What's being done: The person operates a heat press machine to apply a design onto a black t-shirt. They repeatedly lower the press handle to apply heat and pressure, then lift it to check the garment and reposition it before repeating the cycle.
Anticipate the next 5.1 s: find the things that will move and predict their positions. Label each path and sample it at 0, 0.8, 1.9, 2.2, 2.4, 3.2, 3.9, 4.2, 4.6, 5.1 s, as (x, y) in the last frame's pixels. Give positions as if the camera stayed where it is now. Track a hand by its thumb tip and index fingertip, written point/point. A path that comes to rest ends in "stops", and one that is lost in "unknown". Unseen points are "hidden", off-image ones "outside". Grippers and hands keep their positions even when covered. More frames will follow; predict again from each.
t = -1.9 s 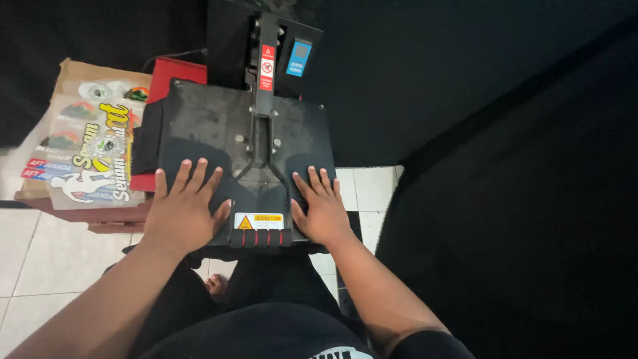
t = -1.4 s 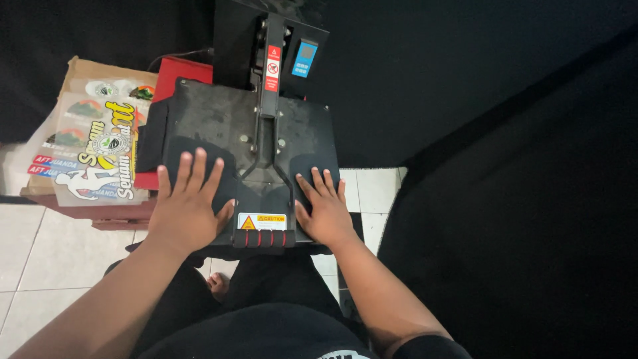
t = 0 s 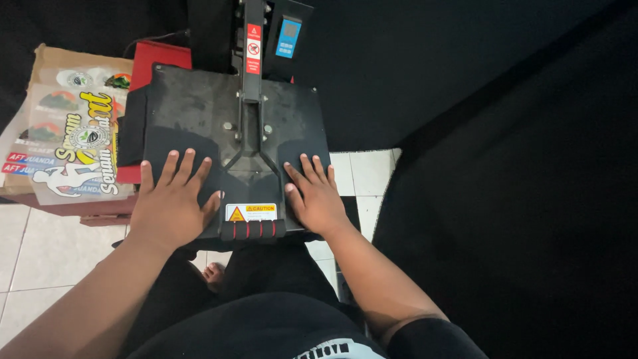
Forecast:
left hand: (221, 193)/(209, 160) (219, 192)/(208, 159) (192, 178)/(166, 144) (197, 229)/(182, 190) (209, 216)/(193, 177) (216, 187)/(205, 158) (272, 243)/(253, 223) (273, 241)/(254, 222) (272, 245)/(257, 222) (250, 252)/(247, 204)
right hand: (288, 186)/(285, 165) (285, 192)/(285, 163) (305, 176)/(313, 152) (305, 220)/(308, 191) (260, 243)/(266, 214) (218, 255)/(226, 218) (282, 180)/(288, 151) (304, 207)/(302, 183) (338, 221)/(335, 223) (341, 226)/(332, 210)

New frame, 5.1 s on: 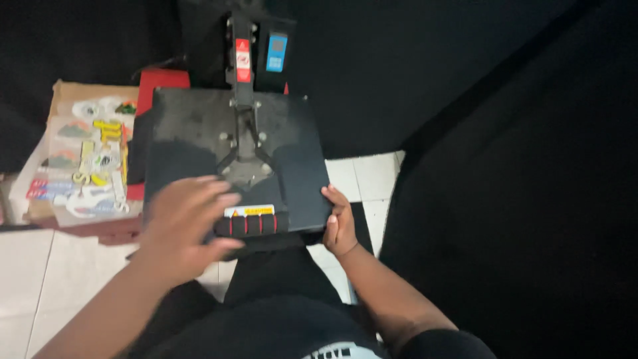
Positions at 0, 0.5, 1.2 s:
black heat press lid with handle: (236, 160) (233, 157) (235, 141)
left hand: (242, 242)/(236, 197) (143, 233)/(156, 213) (110, 186)/(136, 171)
right hand: (333, 218)/(324, 204) (333, 212)/(326, 212) (358, 172)/(343, 166)

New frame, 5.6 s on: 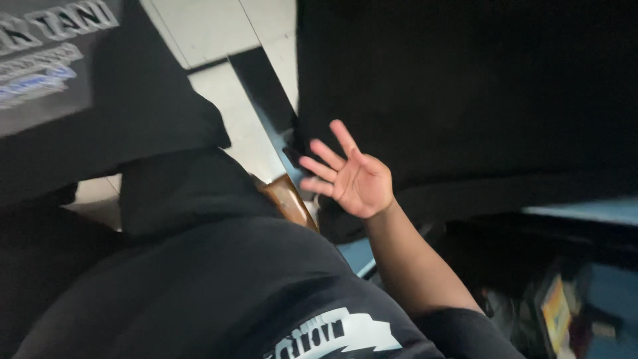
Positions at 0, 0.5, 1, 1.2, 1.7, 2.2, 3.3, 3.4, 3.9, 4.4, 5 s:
right hand: (355, 155)/(334, 125) (310, 183)/(295, 171) (206, 140)/(195, 105) (201, 154)/(192, 121) (209, 158)/(198, 127) (206, 152)/(201, 108) (201, 154)/(199, 106) (200, 154)/(200, 107) (204, 153)/(202, 106) stops

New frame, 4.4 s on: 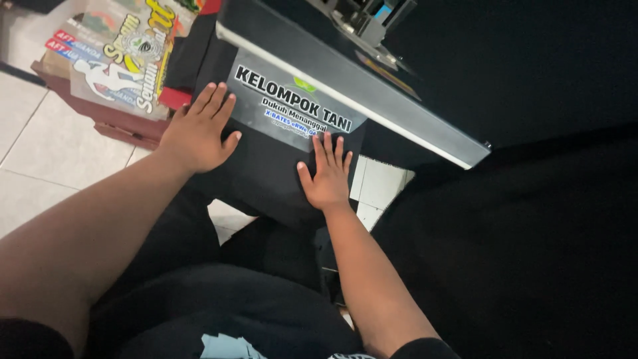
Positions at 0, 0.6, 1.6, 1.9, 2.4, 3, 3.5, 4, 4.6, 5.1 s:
left hand: (238, 133)/(231, 97) (237, 134)/(230, 100) (233, 130)/(226, 93) (235, 129)/(223, 85) (191, 96)/(191, 117) (140, 118)/(155, 90) (158, 108)/(153, 92) (143, 121)/(139, 138) (216, 137)/(209, 103) (235, 144)/(225, 108)
right hand: (299, 163)/(315, 135) (298, 163)/(316, 136) (300, 160)/(316, 134) (301, 160)/(318, 133) (358, 163)/(340, 169) (367, 175)/(355, 174) (361, 197)/(348, 192) (370, 199)/(362, 196) (334, 191)/(342, 174) (310, 178)/(311, 152)

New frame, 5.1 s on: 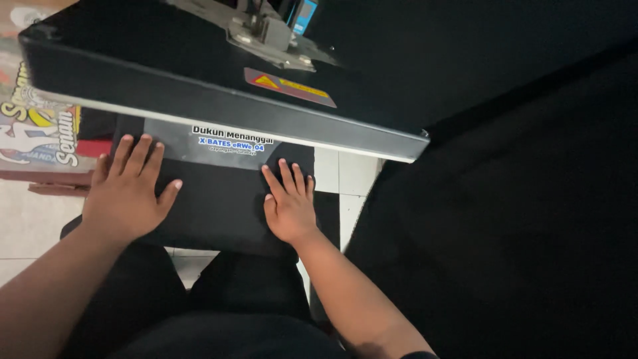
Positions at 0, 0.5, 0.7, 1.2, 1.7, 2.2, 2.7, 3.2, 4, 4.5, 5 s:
left hand: (177, 182)/(158, 144) (175, 184)/(160, 146) (174, 185)/(160, 145) (176, 182)/(161, 143) (176, 183)/(159, 143) (175, 181)/(153, 143) (174, 183)/(153, 144) (166, 184)/(128, 133) (88, 174)/(84, 175) (137, 206)/(100, 162) (137, 212)/(124, 173)
right hand: (269, 195)/(264, 168) (267, 198)/(263, 167) (267, 197)/(263, 167) (267, 196)/(264, 167) (267, 196)/(263, 167) (267, 197)/(260, 167) (265, 198)/(262, 167) (296, 210)/(313, 185) (320, 199)/(321, 194) (277, 199)/(287, 170) (283, 216)/(296, 185)

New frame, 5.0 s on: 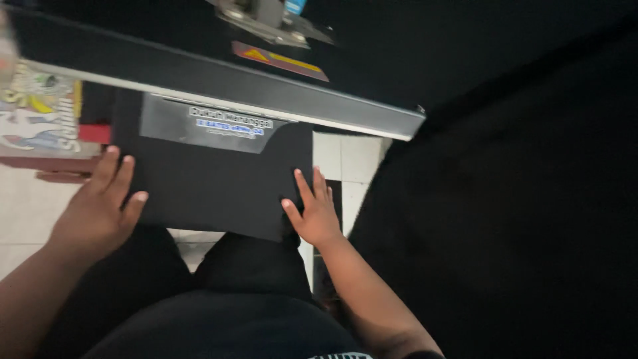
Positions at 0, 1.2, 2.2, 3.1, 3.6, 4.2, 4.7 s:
black heat press lid with handle: (231, 42) (236, 87) (219, 110) (221, 93) (218, 99) stops
left hand: (140, 198)/(126, 159) (122, 70)/(97, 92) (131, 159)/(97, 155) (207, 133)/(184, 87) (206, 139)/(186, 95) (202, 134)/(179, 93) (206, 141)/(184, 96)
right hand: (284, 202)/(297, 171) (365, 131)/(368, 147) (320, 179)/(328, 184) (278, 139)/(289, 108) (276, 144)/(282, 115) (275, 145)/(278, 116) (276, 145)/(283, 110)

